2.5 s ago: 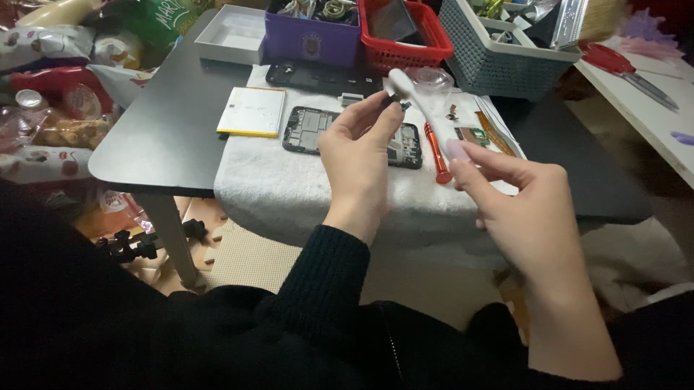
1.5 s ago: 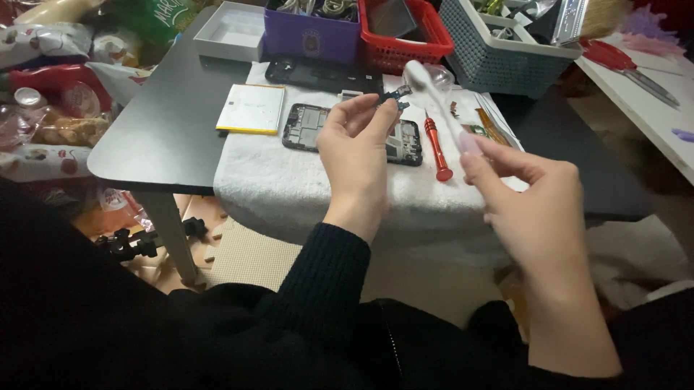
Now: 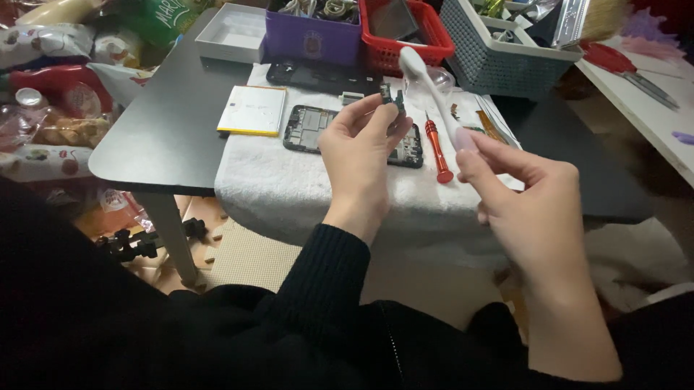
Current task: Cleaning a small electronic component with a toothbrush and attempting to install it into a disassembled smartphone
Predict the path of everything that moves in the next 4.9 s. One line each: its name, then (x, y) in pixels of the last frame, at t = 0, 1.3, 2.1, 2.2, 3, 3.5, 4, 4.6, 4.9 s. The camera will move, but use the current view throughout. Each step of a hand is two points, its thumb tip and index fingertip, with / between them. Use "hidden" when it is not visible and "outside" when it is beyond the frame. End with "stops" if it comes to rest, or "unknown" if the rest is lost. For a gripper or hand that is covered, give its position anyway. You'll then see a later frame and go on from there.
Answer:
white and pink toothbrush: (452, 122) (445, 132) (445, 130) (443, 126) (452, 128) (452, 126) (443, 128) (453, 129) (438, 137)
left hand: (392, 105)/(383, 99) (386, 105)/(371, 101) (387, 103)/(374, 108) (387, 102)/(372, 108) (390, 102)/(378, 115) (387, 102)/(373, 117) (381, 100)/(372, 106) (383, 98)/(374, 106) (382, 98)/(378, 104)
right hand: (462, 150)/(459, 131) (454, 155)/(452, 141) (453, 149)/(450, 152) (453, 151)/(449, 135) (457, 149)/(456, 136) (459, 146)/(453, 140) (450, 150)/(443, 141) (460, 148)/(455, 140) (447, 153)/(440, 157)

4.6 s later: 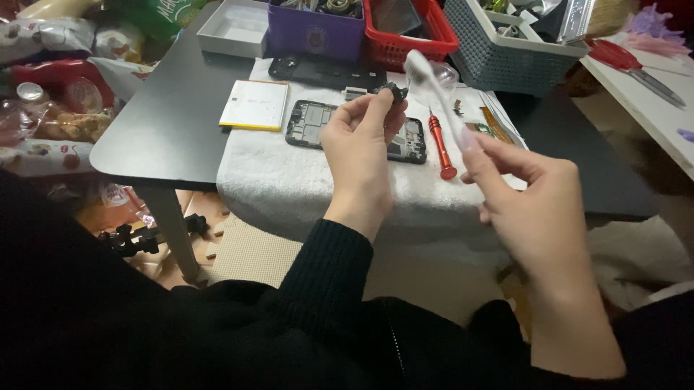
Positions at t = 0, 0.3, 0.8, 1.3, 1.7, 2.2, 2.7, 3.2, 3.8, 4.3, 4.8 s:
white and pink toothbrush: (457, 124) (442, 132) (443, 128) (443, 129) (439, 133) (442, 132) (456, 125) (453, 121) (444, 125) (447, 128) (460, 117)
small dark circuit board: (394, 92) (393, 94) (383, 91) (385, 90) (379, 85) (382, 86) (383, 88) (386, 87) (386, 90) (398, 97) (403, 91)
left hand: (386, 91)/(377, 100) (385, 92)/(381, 98) (390, 99)/(379, 88) (393, 95)/(393, 93) (391, 94)/(390, 105) (392, 92)/(393, 91) (390, 92)/(379, 90) (392, 93)/(379, 96) (393, 97)/(380, 91) (397, 92)/(386, 94) (400, 88)/(395, 88)
right hand: (464, 142)/(459, 135) (451, 148)/(443, 152) (452, 145)/(445, 147) (452, 147)/(445, 144) (447, 152)/(441, 149) (451, 146)/(443, 148) (460, 143)/(458, 136) (460, 141)/(456, 132) (453, 143)/(446, 139) (453, 144)/(445, 147) (468, 140)/(465, 130)

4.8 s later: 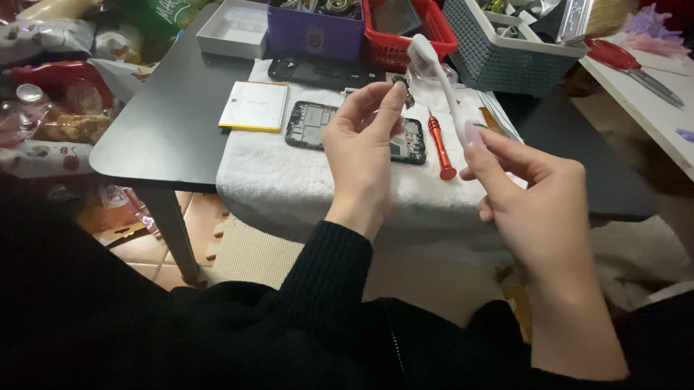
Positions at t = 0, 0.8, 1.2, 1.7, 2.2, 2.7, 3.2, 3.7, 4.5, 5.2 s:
white and pink toothbrush: (460, 117) (455, 113) (445, 124) (462, 113) (440, 130) (441, 130) (439, 128) (457, 121) (453, 124) (448, 124)
small dark circuit board: (403, 91) (404, 83) (402, 87) (401, 77) (393, 88) (385, 82) (386, 87) (390, 79) stops
left hand: (400, 88)/(395, 88) (407, 93)/(388, 84) (402, 93)/(395, 88) (396, 89)/(391, 85) (387, 87)/(386, 86) (380, 89)/(376, 87) stops
right hand: (468, 140)/(465, 130) (462, 139)/(457, 127) (455, 145)/(446, 138) (471, 139)/(468, 121) (451, 153)/(446, 141) (453, 150)/(443, 150) (451, 150)/(447, 140) (471, 147)/(467, 129) (464, 147)/(462, 132) (459, 150)/(457, 133)

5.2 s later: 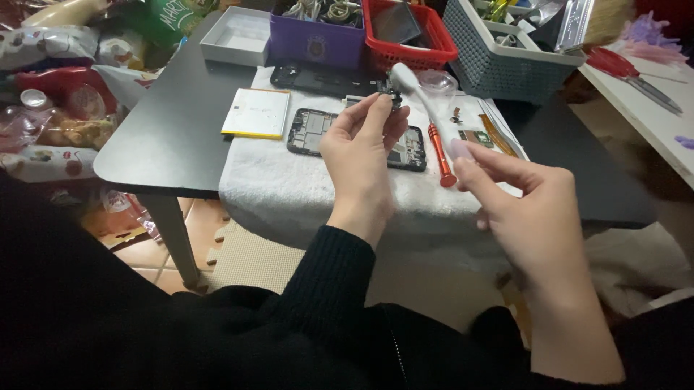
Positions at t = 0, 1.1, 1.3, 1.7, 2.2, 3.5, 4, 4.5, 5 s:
white and pink toothbrush: (447, 134) (443, 141) (456, 132) (458, 128) (439, 138) (463, 139) (474, 135) (458, 144) (467, 135)
small dark circuit board: (390, 92) (390, 97) (391, 91) (390, 90) (387, 98) (394, 98) (404, 101) stops
left hand: (384, 98)/(380, 98) (385, 100)/(381, 98) (385, 100)/(381, 100) (385, 101)/(381, 99) (382, 100)/(380, 98) (385, 103)/(385, 100) (400, 105)/(398, 101) (408, 110)/(395, 100) (407, 115)/(399, 100)
right hand: (457, 159)/(455, 142) (451, 158)/(447, 156) (464, 156)/(462, 140) (470, 156)/(468, 138) (448, 159)/(447, 148) (475, 159)/(469, 152) (480, 151)/(481, 144) (468, 161)/(463, 157) (473, 152)/(471, 148)

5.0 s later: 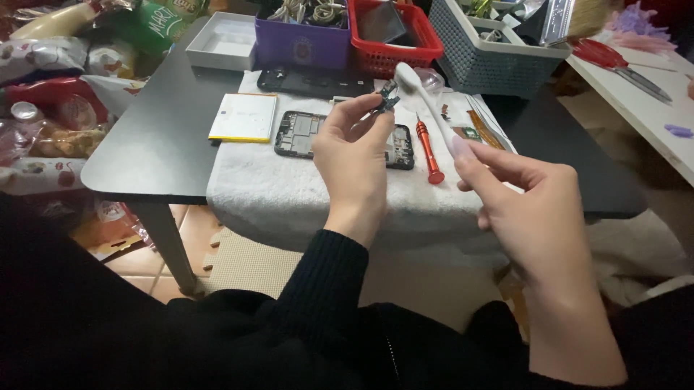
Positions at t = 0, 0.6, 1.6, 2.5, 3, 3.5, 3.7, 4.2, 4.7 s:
white and pink toothbrush: (448, 132) (452, 135) (428, 136) (443, 137) (436, 133) (436, 134) (431, 136) stops
small dark circuit board: (387, 96) (379, 99) (369, 97) (368, 93) (373, 97) (374, 96) (373, 97) stops
left hand: (389, 114)/(382, 99) (386, 105)/(368, 93) (373, 100)/(375, 95) (368, 99)/(366, 101) (363, 96)/(371, 108) (363, 91)/(371, 104) (351, 86)/(372, 114) (382, 107)/(375, 91) (375, 107)/(369, 94)
right hand: (454, 149)/(453, 145) (461, 148)/(461, 145) (437, 156)/(437, 150) (449, 153)/(451, 146) (444, 154)/(443, 140) (446, 155)/(445, 143) (436, 155)/(432, 154) (438, 157)/(438, 146) (436, 162)/(430, 165)

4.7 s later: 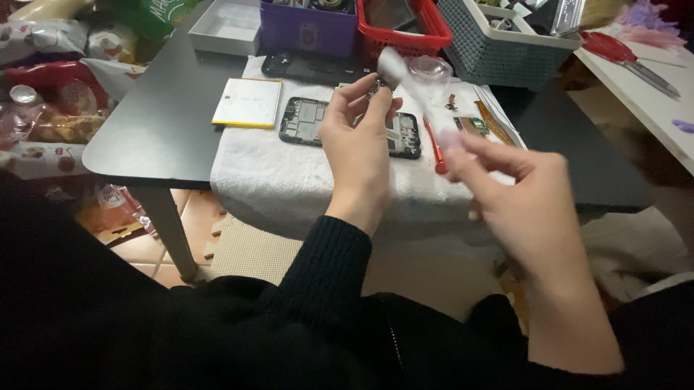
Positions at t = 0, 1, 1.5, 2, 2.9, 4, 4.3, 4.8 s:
white and pink toothbrush: (438, 125) (435, 122) (439, 121) (458, 105) (435, 125) (448, 108) (443, 115) (444, 122)
left hand: (384, 91)/(378, 78) (381, 87)/(374, 82) (383, 87)/(378, 84) (374, 86)/(369, 85) (378, 86)/(369, 92) (387, 86)/(370, 105) (388, 86)/(366, 113) (388, 87)/(373, 109)
right hand: (447, 148)/(440, 152) (440, 142)/(441, 137) (449, 142)/(447, 131) (466, 130)/(469, 114) (442, 142)/(443, 138) (456, 131)/(456, 120) (454, 137)/(450, 124) (455, 142)/(452, 128)

